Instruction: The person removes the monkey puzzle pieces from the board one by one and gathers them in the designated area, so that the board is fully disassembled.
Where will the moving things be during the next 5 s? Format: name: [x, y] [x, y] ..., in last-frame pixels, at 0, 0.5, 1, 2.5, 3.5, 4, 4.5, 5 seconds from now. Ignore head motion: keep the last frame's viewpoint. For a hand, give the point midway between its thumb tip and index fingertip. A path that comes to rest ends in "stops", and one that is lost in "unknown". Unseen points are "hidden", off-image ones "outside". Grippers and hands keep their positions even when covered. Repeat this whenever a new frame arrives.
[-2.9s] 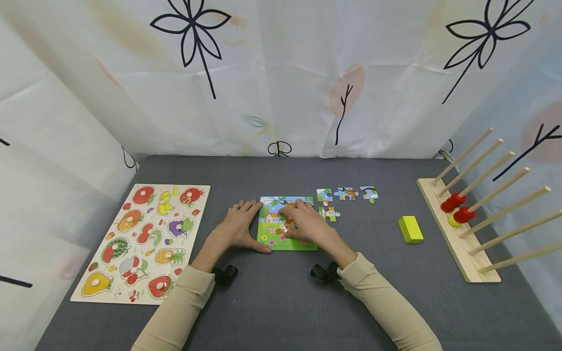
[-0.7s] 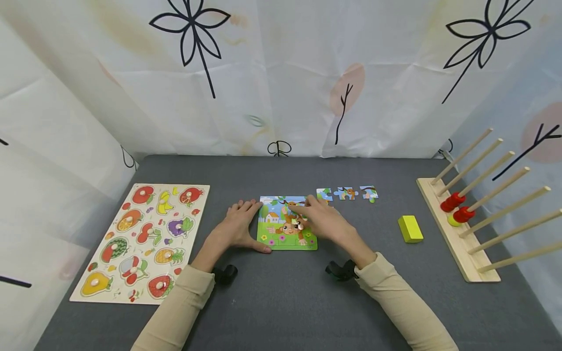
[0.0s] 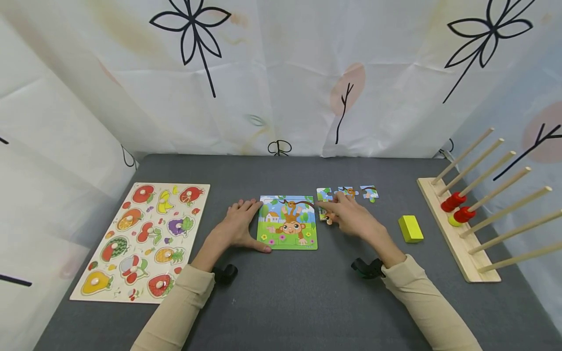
jigsaw piece with monkey's head and body: [329, 214] [343, 212] [351, 211] stops
right hand: [323, 211] [337, 208] [346, 209] [337, 212] [308, 218] [298, 221] stops

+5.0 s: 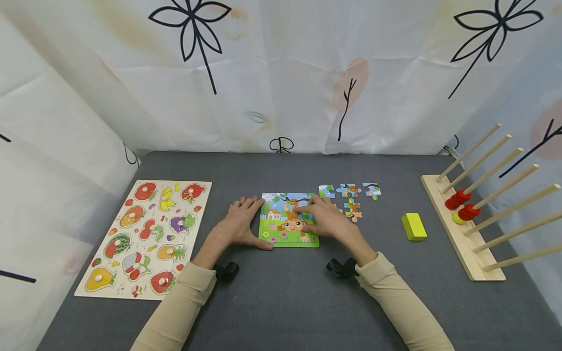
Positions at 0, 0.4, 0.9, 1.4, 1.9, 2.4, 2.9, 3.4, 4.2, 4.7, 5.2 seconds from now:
blue-green jigsaw piece with monkey's ear: [307, 218] [307, 218] [306, 218] [305, 217] [303, 217] [304, 215] [319, 211] [340, 209] [372, 211] stops
right hand: [297, 221] [297, 222] [296, 222] [297, 222] [298, 222] [300, 219] [315, 212] [336, 211] [372, 209] [365, 209] [367, 209]

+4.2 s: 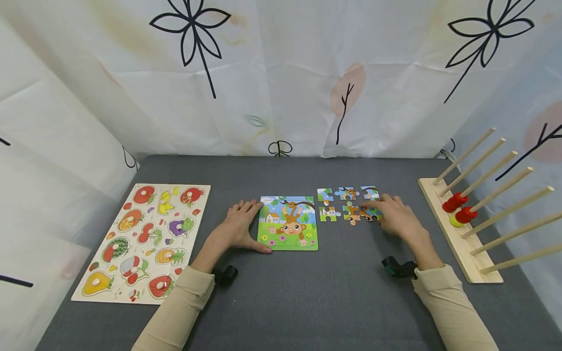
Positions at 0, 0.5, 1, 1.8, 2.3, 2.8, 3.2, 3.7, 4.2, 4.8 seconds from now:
right hand: [370, 212] [363, 212] [365, 212] [339, 210] [311, 219] [282, 227] [266, 239] [266, 243] stops

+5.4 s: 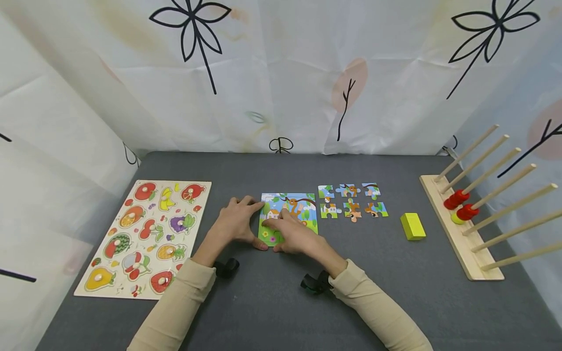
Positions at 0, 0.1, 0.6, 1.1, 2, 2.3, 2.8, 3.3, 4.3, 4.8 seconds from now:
green flowered corner jigsaw piece: [270, 235] [270, 235] [270, 235] [269, 233] [269, 230] [279, 229] [306, 229] [324, 229] [331, 232] [331, 232]
right hand: [265, 239] [265, 240] [264, 239] [264, 237] [267, 234] [276, 232] [301, 232] [321, 234] [328, 235] [328, 235]

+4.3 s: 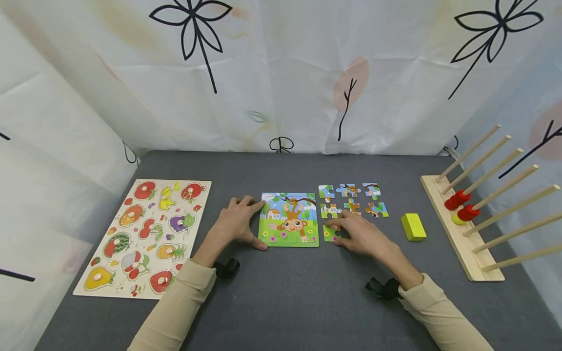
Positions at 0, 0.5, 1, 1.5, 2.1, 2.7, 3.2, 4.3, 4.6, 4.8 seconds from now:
right hand: [329, 236] [328, 235] [324, 236] [306, 236] [282, 241] stops

